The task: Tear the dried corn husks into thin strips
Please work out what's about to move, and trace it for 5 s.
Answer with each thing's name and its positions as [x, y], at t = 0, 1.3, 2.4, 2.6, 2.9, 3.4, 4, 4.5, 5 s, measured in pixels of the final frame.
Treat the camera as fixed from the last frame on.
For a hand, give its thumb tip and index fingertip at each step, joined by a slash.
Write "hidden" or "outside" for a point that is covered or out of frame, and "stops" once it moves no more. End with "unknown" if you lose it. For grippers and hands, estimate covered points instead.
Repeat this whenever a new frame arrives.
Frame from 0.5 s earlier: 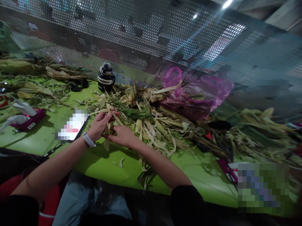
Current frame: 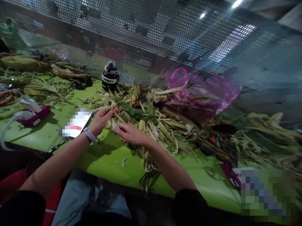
pale knotted corn husk strips: [113, 114] [114, 118] [123, 117] [124, 117] [126, 117] [119, 116] [118, 116] [123, 120] [114, 115]
left hand: [116, 111]/[118, 109] [119, 115]/[120, 116] [123, 122]/[124, 120] [123, 119]/[125, 116] [122, 120]/[125, 117] [121, 117]/[119, 116] [121, 116]/[118, 116] [123, 124]/[123, 125] [115, 111]/[113, 116]
right hand: [115, 131]/[118, 135] [124, 133]/[112, 126] [123, 119]/[124, 119] [123, 120]/[123, 120] [125, 115]/[125, 117] [121, 116]/[121, 121] [118, 126]/[120, 126] [129, 116]/[131, 116] [121, 122]/[120, 119]

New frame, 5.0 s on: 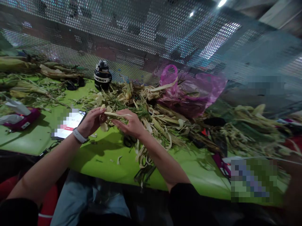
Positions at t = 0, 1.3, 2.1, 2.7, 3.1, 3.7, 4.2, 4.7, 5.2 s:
pale knotted corn husk strips: [106, 114] [112, 120] [108, 125] [114, 119] [114, 119] [109, 116] [109, 115] [110, 116] [111, 118]
left hand: [106, 110]/[105, 115] [112, 118]/[113, 121] [113, 118]/[111, 119] [111, 117]/[110, 118] [112, 119]/[111, 117] [110, 115]/[108, 112] [110, 116]/[106, 111] [112, 118]/[108, 113] [115, 121]/[111, 114]
right hand: [113, 121]/[112, 118] [114, 121]/[111, 112] [111, 130]/[107, 124] [116, 112]/[114, 118] [113, 115]/[115, 119] [115, 114]/[117, 115] [125, 108]/[121, 109] [114, 117]/[117, 119] [114, 118]/[118, 120]

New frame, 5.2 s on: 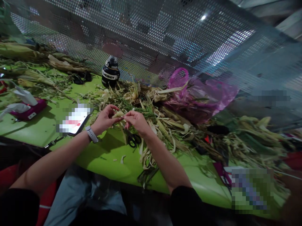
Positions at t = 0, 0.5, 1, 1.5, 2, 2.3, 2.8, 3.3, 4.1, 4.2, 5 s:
pale knotted corn husk strips: [119, 116] [120, 113] [123, 116] [127, 121] [133, 135] [129, 132] [123, 117] [116, 108] [117, 110] [117, 109] [121, 110]
left hand: [123, 119]/[119, 111] [122, 117]/[118, 110] [124, 121]/[124, 116] [125, 124]/[127, 119] [130, 142]/[133, 143] [128, 137]/[133, 134] [125, 118]/[127, 114] [118, 111]/[116, 108] [118, 110]/[118, 106] [118, 109]/[119, 107] [121, 112]/[125, 110]
right hand: [123, 116]/[126, 119] [125, 116]/[127, 110] [125, 118]/[124, 110] [126, 112]/[127, 112] [137, 103]/[136, 103] [132, 105]/[132, 104] [130, 117]/[131, 122] [135, 109]/[135, 111] [118, 131]/[120, 133] [116, 128]/[116, 128] [124, 113]/[124, 117]

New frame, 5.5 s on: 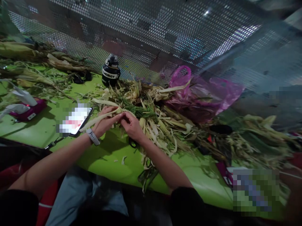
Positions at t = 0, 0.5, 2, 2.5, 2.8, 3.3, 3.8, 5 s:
pale knotted corn husk strips: [119, 111] [118, 112] [124, 121] [126, 120] [123, 118] [119, 110] [118, 111] [121, 115]
left hand: [122, 115]/[121, 108] [121, 112]/[123, 111] [129, 125]/[125, 126] [128, 125]/[126, 129] [128, 124]/[125, 126] [118, 108]/[120, 111] [118, 108]/[117, 112] [126, 118]/[122, 123]
right hand: [121, 118]/[119, 118] [115, 123]/[119, 126] [125, 116]/[124, 113] [130, 111]/[125, 110] [126, 113]/[127, 119] [124, 116]/[125, 114] [122, 118]/[121, 122] [128, 115]/[124, 113]

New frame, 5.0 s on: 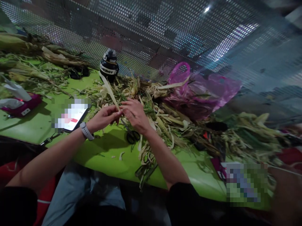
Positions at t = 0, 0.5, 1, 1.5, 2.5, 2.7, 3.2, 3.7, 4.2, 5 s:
pale knotted corn husk strips: [119, 110] [123, 116] [122, 115] [118, 107] [119, 111] [116, 110] [118, 109] [115, 109] [118, 109] [118, 111]
left hand: [123, 113]/[120, 118] [126, 118]/[121, 123] [125, 116]/[125, 120] [120, 108]/[122, 108] [120, 109]/[117, 112] [119, 108]/[116, 110] [118, 106]/[118, 109] [119, 107]/[116, 110] [118, 108]/[120, 106] [121, 108]/[118, 112]
right hand: [125, 110]/[122, 108] [125, 110]/[124, 113] [129, 105]/[127, 105] [111, 120]/[110, 122] [122, 112]/[123, 113] [118, 115]/[119, 118] [123, 111]/[122, 113] [117, 117]/[116, 119] [123, 111]/[123, 114] [119, 117]/[123, 120]

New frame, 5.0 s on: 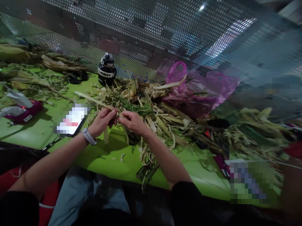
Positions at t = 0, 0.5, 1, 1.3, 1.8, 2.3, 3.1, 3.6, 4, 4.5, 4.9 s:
pale knotted corn husk strips: [117, 114] [116, 113] [118, 113] [118, 114] [118, 113] [119, 118] [115, 113] [113, 115] [115, 114] [112, 112] [109, 109]
left hand: [119, 111]/[117, 115] [118, 111]/[118, 113] [120, 112]/[115, 117] [119, 112]/[116, 113] [118, 111]/[116, 110] [120, 116]/[122, 120] [118, 112]/[116, 115] [116, 111]/[115, 113] [118, 112]/[116, 111] [114, 110]/[112, 109] [110, 106]/[107, 106]
right hand: [118, 119]/[122, 123] [120, 120]/[121, 120] [122, 119]/[117, 111] [121, 121]/[117, 116] [122, 121]/[120, 119] [121, 123]/[117, 111] [123, 120]/[117, 109] [118, 123]/[112, 122] [115, 125]/[109, 123] [115, 126]/[110, 123] [114, 132]/[110, 119]

